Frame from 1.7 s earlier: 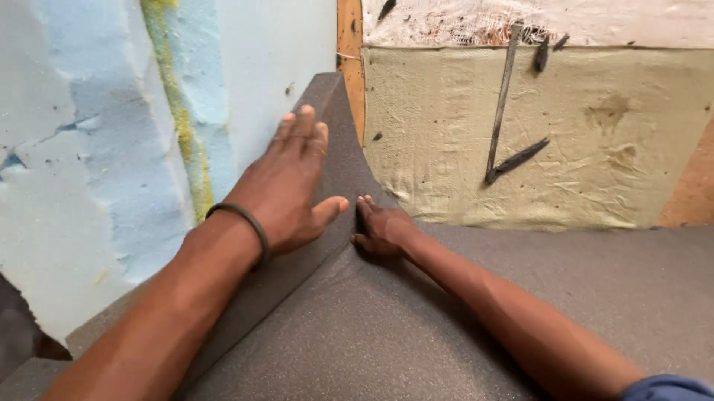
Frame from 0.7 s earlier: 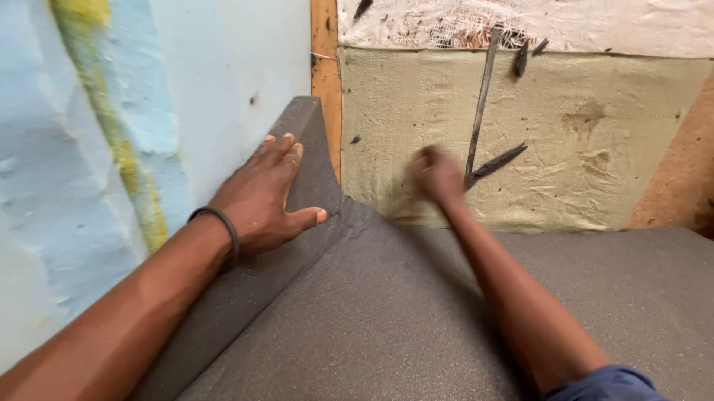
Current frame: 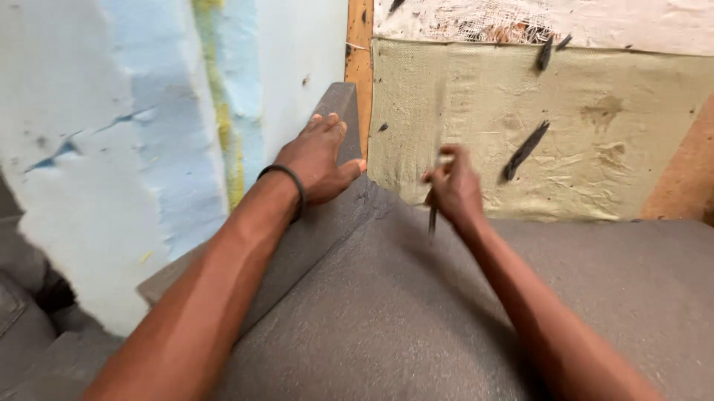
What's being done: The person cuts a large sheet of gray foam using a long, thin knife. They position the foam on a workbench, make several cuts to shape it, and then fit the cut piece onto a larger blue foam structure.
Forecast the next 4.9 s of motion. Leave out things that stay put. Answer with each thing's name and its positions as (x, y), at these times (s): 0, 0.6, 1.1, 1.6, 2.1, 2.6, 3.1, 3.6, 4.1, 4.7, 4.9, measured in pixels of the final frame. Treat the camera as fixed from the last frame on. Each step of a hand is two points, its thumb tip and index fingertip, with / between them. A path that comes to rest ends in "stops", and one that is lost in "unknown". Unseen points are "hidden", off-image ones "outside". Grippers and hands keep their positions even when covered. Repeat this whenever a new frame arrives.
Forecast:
long thin knife blade: (437, 156) (357, 199) (359, 202) (350, 206) (347, 216) (331, 235) (327, 264) (321, 250) (301, 281) (247, 373) (203, 395)
large gray foam sheet: (424, 306) (405, 320) (414, 315) (412, 325) (416, 332) (415, 340) (396, 371) outside outside stops
left hand: (363, 170)/(341, 130) (361, 156)/(348, 129) (365, 158)/(348, 135) (364, 161)/(342, 138) (367, 158)/(343, 136) (365, 157)/(345, 144) (367, 164)/(346, 130) (264, 279)/(178, 191) (261, 277)/(179, 186) (255, 274)/(180, 185) (266, 272)/(181, 184)
right hand: (435, 174)/(440, 155) (362, 205)/(364, 188) (364, 209)/(363, 194) (363, 219)/(359, 202) (357, 222)/(353, 206) (346, 241)/(343, 221) (339, 264)/(339, 237) (330, 242)/(320, 231) (306, 265)/(297, 264) (266, 360)/(285, 315) (233, 354)/(251, 311)

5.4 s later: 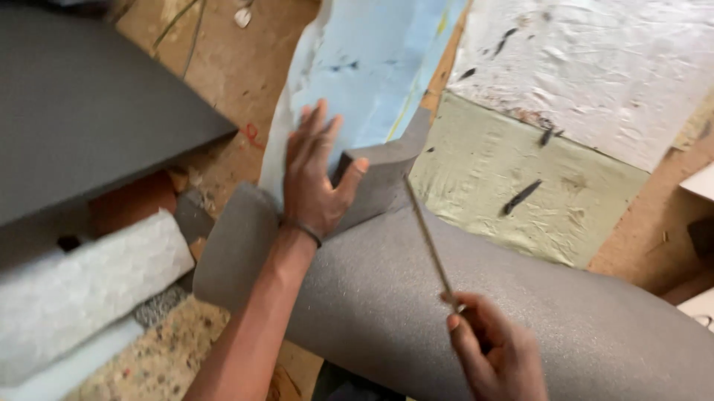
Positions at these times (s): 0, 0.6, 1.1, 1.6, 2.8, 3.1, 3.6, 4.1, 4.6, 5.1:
long thin knife blade: (433, 250) (343, 214) (383, 213) (396, 205) (467, 138) (328, 212) (449, 229) (536, 135) (435, 221) (420, 183)
large gray foam sheet: (435, 312) (388, 310) (383, 307) (387, 303) (394, 298) (406, 299) (404, 304) (425, 309) (428, 289) (428, 289)
thick gray foam offcut: hidden (376, 174) (376, 174) (376, 174) (376, 174) (376, 196) (437, 174) (403, 188) (400, 165) (401, 159)
left hand: (363, 167)/(344, 126) (348, 222)/(323, 225) (345, 222)/(326, 227) (343, 223)/(326, 230) (358, 219)/(327, 209) (350, 218)/(332, 211) (351, 216)/(333, 212) (365, 226)/(334, 202) (398, 181)/(373, 166) (395, 183)/(376, 158)
right hand: (449, 318)/(438, 301) (387, 236)/(391, 235) (422, 229)/(426, 235) (422, 210)/(424, 213) (467, 186)/(469, 166) (375, 219)/(364, 184) (481, 208)/(469, 196) (495, 189)/(509, 170) (439, 224)/(441, 212) (423, 192)/(420, 184)

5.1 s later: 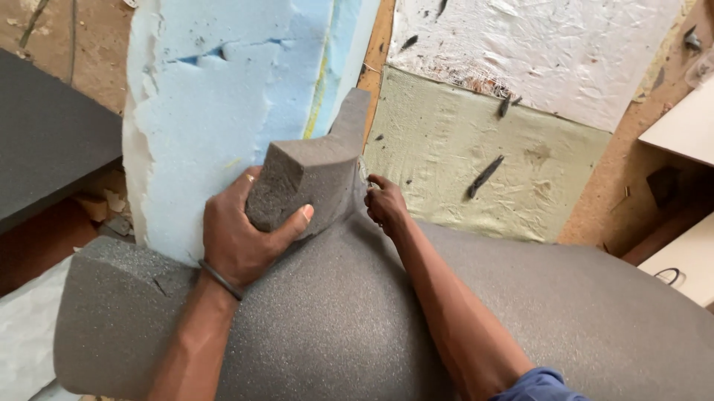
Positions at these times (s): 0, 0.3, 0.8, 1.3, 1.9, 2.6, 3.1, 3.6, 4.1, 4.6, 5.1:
long thin knife blade: (366, 180) (363, 183) (366, 195) (364, 180) (363, 179) (360, 197) (344, 236) (306, 254) (260, 311) (209, 368) outside
thick gray foam offcut: (312, 176) (315, 174) (312, 177) (311, 174) (314, 172) (311, 169) (304, 173) (306, 159) (303, 166) (307, 171) (293, 173)
left hand: (311, 208)/(281, 176) (312, 207)/(282, 179) (311, 207)/(286, 183) (311, 206)/(282, 182) (307, 207)/(284, 188) (307, 204)/(284, 186) (311, 192)/(280, 182) (321, 166)/(278, 156) (308, 163)/(288, 174) (316, 174)/(291, 162) (311, 187)/(289, 165)
right hand: (371, 191)/(367, 181) (370, 198)/(367, 186) (375, 206)/(373, 192) (371, 190)/(371, 179) (368, 191)/(366, 181) (369, 207)/(363, 193) (359, 230)/(354, 216) (330, 229)/(326, 223) (296, 258)/(294, 265) (261, 295)/(278, 268) (240, 332)/(262, 296)

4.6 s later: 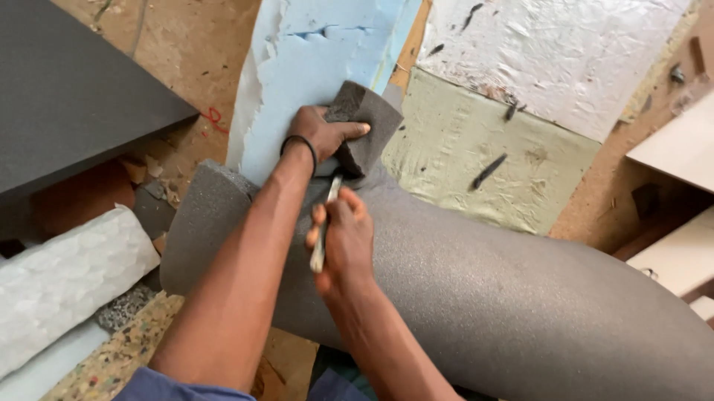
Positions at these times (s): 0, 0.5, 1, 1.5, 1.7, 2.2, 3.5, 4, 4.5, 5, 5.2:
long thin knife blade: (328, 212) (313, 230) (534, 255) (549, 193) (558, 169) (508, 152) (485, 134) (480, 141) (477, 152) (321, 201) (299, 194)
large gray foam sheet: (418, 284) (418, 284) (418, 284) (418, 284) (418, 284) (418, 284) (383, 269) (411, 243) (374, 236) (371, 250) (371, 250)
thick gray foam offcut: (364, 125) (356, 123) (443, 109) (489, 81) (537, 64) hidden hidden hidden hidden hidden hidden
left hand: (371, 127)/(348, 121) (370, 134)/(348, 121) (458, 130)/(437, 112) (524, 87)/(507, 62) (532, 97)/(519, 65) (433, 173)/(414, 142) (335, 187)/(319, 183) (336, 181)/(324, 173) (317, 196)/(302, 178) (306, 202)/(236, 197) (306, 201)/(225, 202)
right hand: (330, 205)/(339, 192) (319, 224)/(329, 209) (513, 279)/(526, 253) (521, 214)/(514, 207) (525, 189)/(524, 187) (473, 175)/(485, 167) (342, 176)/(342, 179) (451, 156)/(454, 167) (471, 165)/(471, 163) (382, 200)/(370, 185) (360, 192)/(357, 184)

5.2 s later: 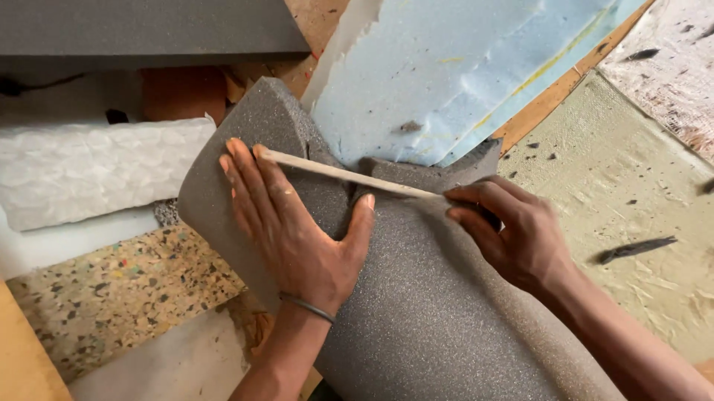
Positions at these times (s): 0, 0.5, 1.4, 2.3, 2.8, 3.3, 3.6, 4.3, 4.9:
long thin knife blade: (363, 179) (382, 179) (454, 172) (631, 229) stops
large gray foam sheet: (424, 301) (424, 301) (445, 288) (441, 296) (444, 306) stops
left hand: (368, 193)/(256, 147) (369, 189)/(255, 147) (410, 166)/(394, 142) unknown
right hand: (452, 214)/(451, 199) (453, 193)/(455, 193) (489, 170)/(481, 170) (500, 236)/(510, 194) (446, 194)/(437, 163) (432, 185)/(436, 181) (427, 191)/(437, 181) (414, 175)/(413, 182) (429, 203)/(438, 195)

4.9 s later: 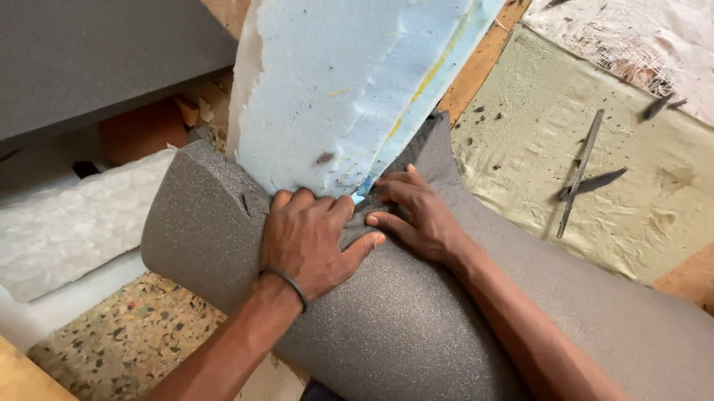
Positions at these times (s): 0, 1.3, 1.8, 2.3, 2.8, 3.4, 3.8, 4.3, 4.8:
large gray foam sheet: (402, 306) (408, 292) (409, 291) (412, 290) (410, 292) (431, 288) (446, 267) (432, 267) (430, 274)
left hand: (380, 239)/(341, 222) (378, 252)/(364, 215) (354, 218)/(345, 206) (365, 251)/(346, 201) (365, 245)/(332, 211) (446, 231)/(446, 169) (443, 220)/(423, 158) (444, 238)/(401, 167) (446, 227)/(386, 171)
right hand: (366, 218)/(376, 206) (361, 239)/(361, 206) (366, 200)/(366, 192) (370, 182)/(376, 198) (364, 211)/(354, 186) (448, 196)/(459, 172) (439, 163)/(425, 138) (409, 164)/(399, 154) (386, 163)/(382, 166)

